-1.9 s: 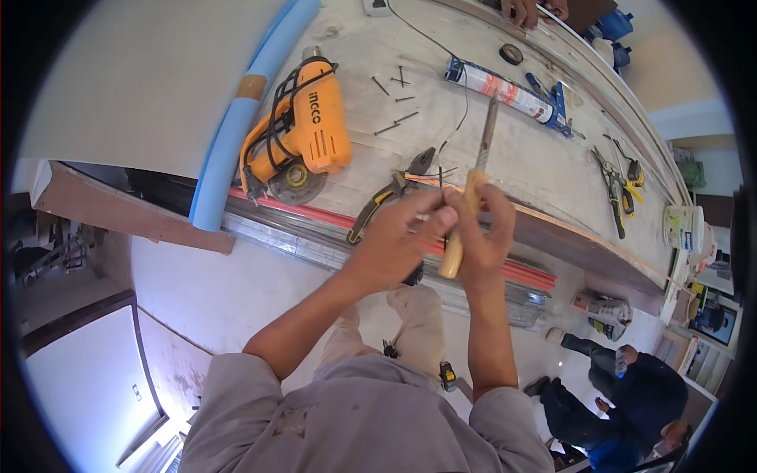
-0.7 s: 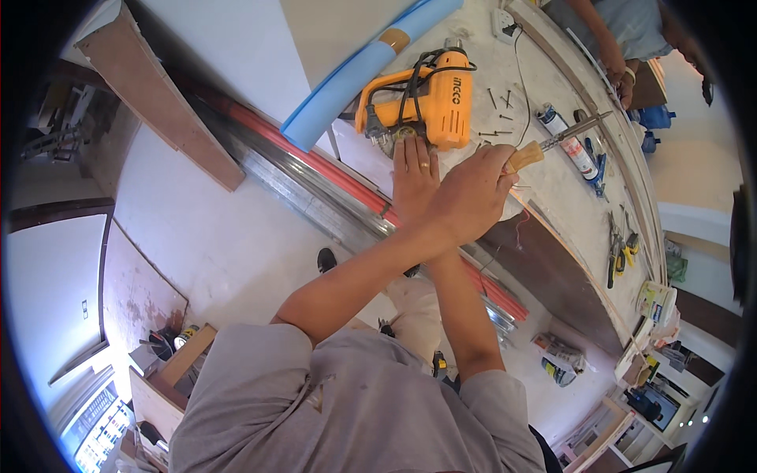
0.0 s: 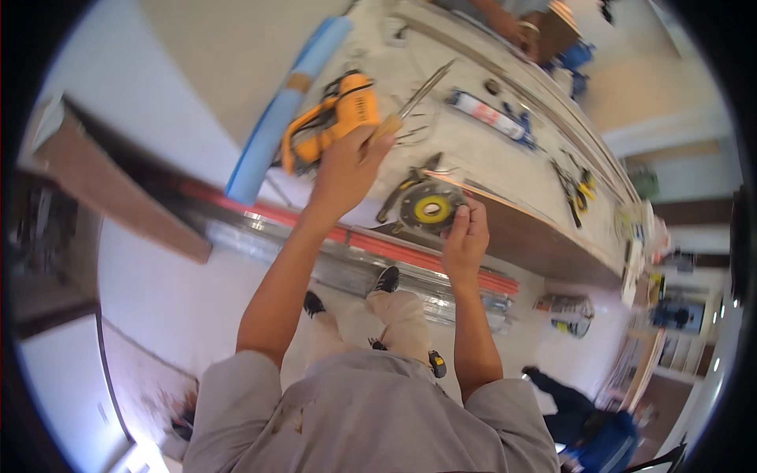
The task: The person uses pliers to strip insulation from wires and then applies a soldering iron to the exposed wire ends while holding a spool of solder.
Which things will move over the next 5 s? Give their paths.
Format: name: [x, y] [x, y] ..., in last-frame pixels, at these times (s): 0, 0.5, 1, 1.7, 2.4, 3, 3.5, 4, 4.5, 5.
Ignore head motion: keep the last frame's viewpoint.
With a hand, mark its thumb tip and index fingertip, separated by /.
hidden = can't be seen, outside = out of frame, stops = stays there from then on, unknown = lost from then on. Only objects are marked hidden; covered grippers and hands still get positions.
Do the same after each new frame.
wooden-handled soldering iron: [397, 119] [434, 188] [429, 198] [423, 205] [422, 205] [419, 205] [421, 205] [419, 206] [417, 204] [413, 201]
clear solder spool with yellow hub: [431, 209] [506, 213] [498, 212] [497, 217] [499, 220] [500, 216] [492, 219] [489, 219] stops
left hand: [392, 136]/[380, 136] [431, 198]/[420, 192] [425, 206]/[418, 199] [419, 207]/[412, 209] [418, 205]/[407, 216] [415, 204]/[405, 217] [420, 202]/[405, 227] [416, 203]/[402, 230] [412, 203]/[397, 223] [410, 207]/[397, 210]
right hand: [459, 201]/[452, 197] [520, 207]/[510, 193] [510, 201]/[500, 189] [510, 204]/[498, 192] [510, 206]/[500, 193] [511, 204]/[502, 190] [502, 205]/[494, 191] stops

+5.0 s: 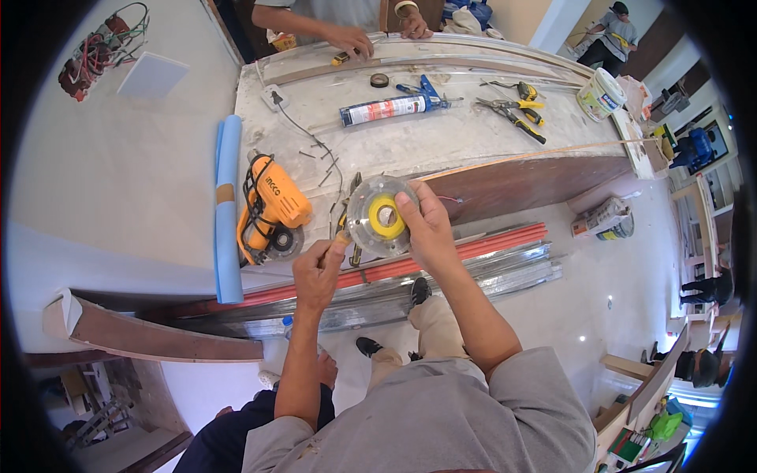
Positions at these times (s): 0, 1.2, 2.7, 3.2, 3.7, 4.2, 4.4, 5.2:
wooden-handled soldering iron: [343, 234] [339, 238] [340, 250] [340, 252] [333, 245] [340, 240] [341, 239] [348, 237]
clear solder spool with yellow hub: [384, 216] [381, 224] [377, 228] [379, 230] [426, 193] [387, 222] stops
left hand: [340, 241]/[338, 247] [339, 243]/[337, 249] [332, 252]/[342, 274] [332, 254]/[340, 280] [326, 248]/[340, 260] [337, 246]/[342, 258] stops
right hand: [402, 189]/[391, 186] [399, 196]/[390, 192] [392, 198]/[381, 197] [393, 201]/[382, 197] [437, 188]/[442, 176] [398, 239]/[361, 206] [400, 241]/[364, 207] [395, 236]/[359, 201]

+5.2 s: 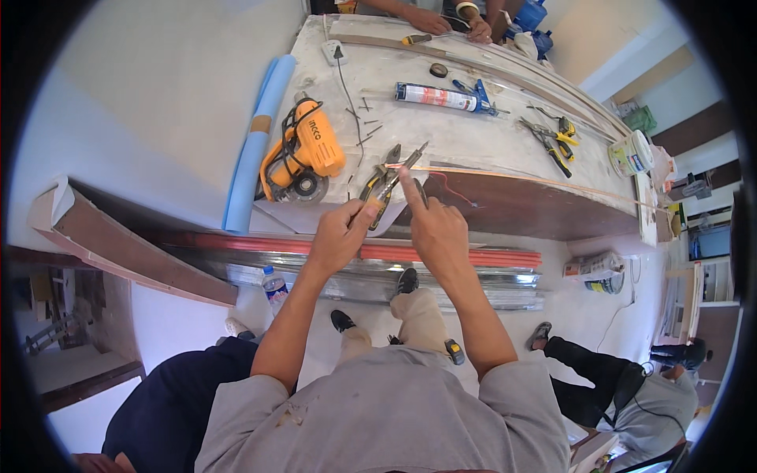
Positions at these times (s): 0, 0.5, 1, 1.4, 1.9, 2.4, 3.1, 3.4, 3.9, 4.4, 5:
wooden-handled soldering iron: [378, 199] [359, 193] [352, 189] [354, 194] [371, 209] [365, 208] [366, 209] [366, 209] [360, 210] [359, 209] [346, 207]
clear solder spool with yellow hub: [420, 194] [440, 246] [410, 263] [398, 283] [418, 195] [418, 198] [413, 199] [415, 197] [407, 201] [406, 202] [443, 189]
left hand: [371, 204]/[368, 220] [354, 198]/[358, 209] [350, 196]/[351, 204] [350, 200]/[356, 207] [367, 213]/[371, 221] [364, 213]/[367, 215] [359, 210]/[359, 231] [362, 211]/[365, 212] [361, 212]/[362, 205] [360, 213]/[363, 205] [344, 212]/[351, 213]
right hand: [423, 211]/[404, 167] [455, 234]/[450, 225] [420, 253]/[418, 247] [407, 273]/[401, 271] [446, 174]/[425, 174] [446, 175]/[427, 175] [433, 179]/[419, 179] [441, 174]/[423, 173] [433, 176]/[415, 177] [427, 179]/[413, 179] [466, 177]/[452, 175]

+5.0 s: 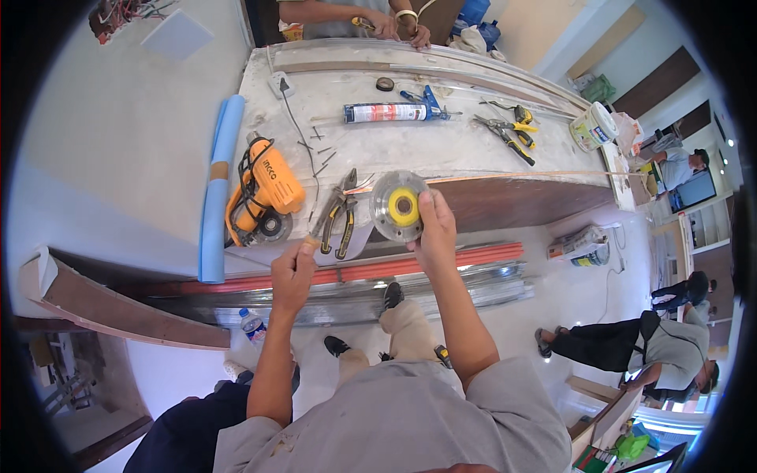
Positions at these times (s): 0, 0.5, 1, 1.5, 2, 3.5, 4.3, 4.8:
wooden-handled soldering iron: [312, 240] [343, 234] [295, 240] [357, 213] [472, 180] [438, 159] [440, 151] [431, 129]
clear solder spool with yellow hub: [402, 207] [383, 221] [267, 179] [257, 187] stops
left hand: [311, 245]/[318, 244] [342, 245]/[334, 236] [294, 253]/[300, 247] [362, 247]/[358, 228] [343, 242]/[333, 229] [370, 192]/[361, 178] [355, 216]/[335, 188] [316, 200]/[316, 204]
right hand: [424, 191]/[411, 191] [398, 220]/[401, 208] [283, 178]/[286, 161] [363, 239]/[341, 218] [453, 169]/[461, 173] [455, 155]/[439, 159] [452, 148]/[444, 150] [439, 119]/[433, 127]

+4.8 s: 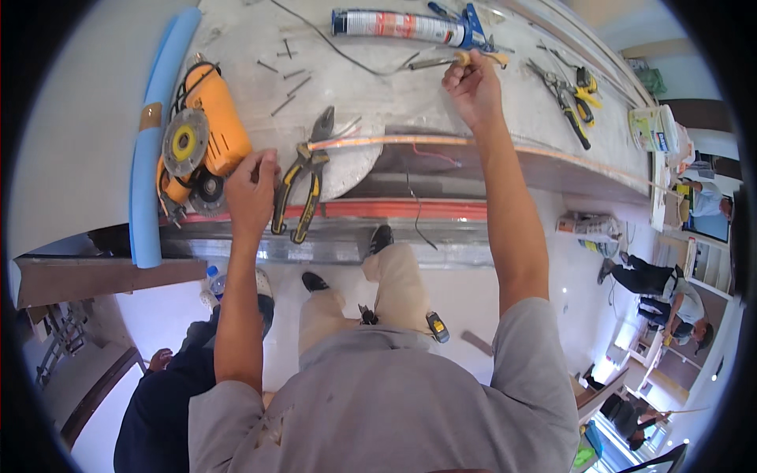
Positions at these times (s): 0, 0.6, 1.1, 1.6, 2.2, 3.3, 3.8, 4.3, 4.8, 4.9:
wooden-handled soldering iron: [460, 58] [464, 51] [465, 50] [471, 51] [472, 49] [452, 42] [473, 44] [470, 36] [484, 35] [493, 37]
long plywood strip: hidden hidden hidden hidden hidden hidden hidden hidden [336, 210] [317, 217]
left hand: [270, 151]/[273, 152] [271, 142]/[274, 152] [275, 142]/[275, 155] [276, 141]/[278, 155] [279, 156]/[279, 154] [268, 145]/[269, 153] [249, 187]/[256, 183] [350, 193]/[346, 199] [359, 207]/[355, 209] [358, 210]/[353, 208]
right hand: [476, 47]/[464, 57] [475, 39]/[467, 51] [474, 38]/[466, 50] [479, 36]/[472, 48] [472, 41]/[470, 50] [458, 30]/[453, 42] [480, 36]/[482, 50] [478, 30]/[478, 42] [489, 27]/[477, 30] [500, 29]/[495, 38]

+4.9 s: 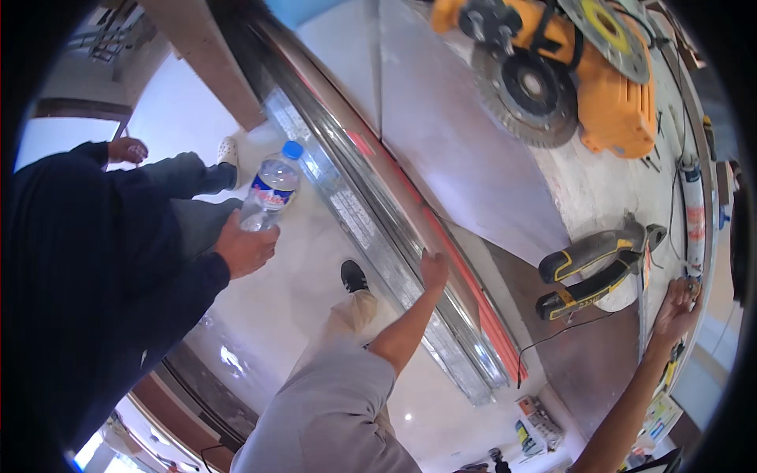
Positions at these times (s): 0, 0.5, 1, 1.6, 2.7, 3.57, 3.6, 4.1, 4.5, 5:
wooden-handled soldering iron: [693, 285] [681, 258] [686, 270] [682, 276] [677, 266] hidden hidden [711, 214] [706, 213] [707, 276]
long plywood strip: [408, 219] [361, 239] [316, 144] hidden [345, 148] hidden hidden hidden hidden hidden
left hand: [439, 252]/[434, 244] [399, 269]/[392, 259] [338, 148]/[327, 142] [331, 253]/[324, 241] [286, 311]/[279, 296] [601, 269]/[614, 232] [611, 274]/[627, 233] [558, 275]/[576, 201] [618, 270]/[629, 244] [639, 313]/[637, 291]
right hand: [700, 287]/[694, 288] [688, 255]/[680, 257] [693, 266]/[685, 266] [691, 276]/[684, 277] [688, 262]/[680, 262] unknown

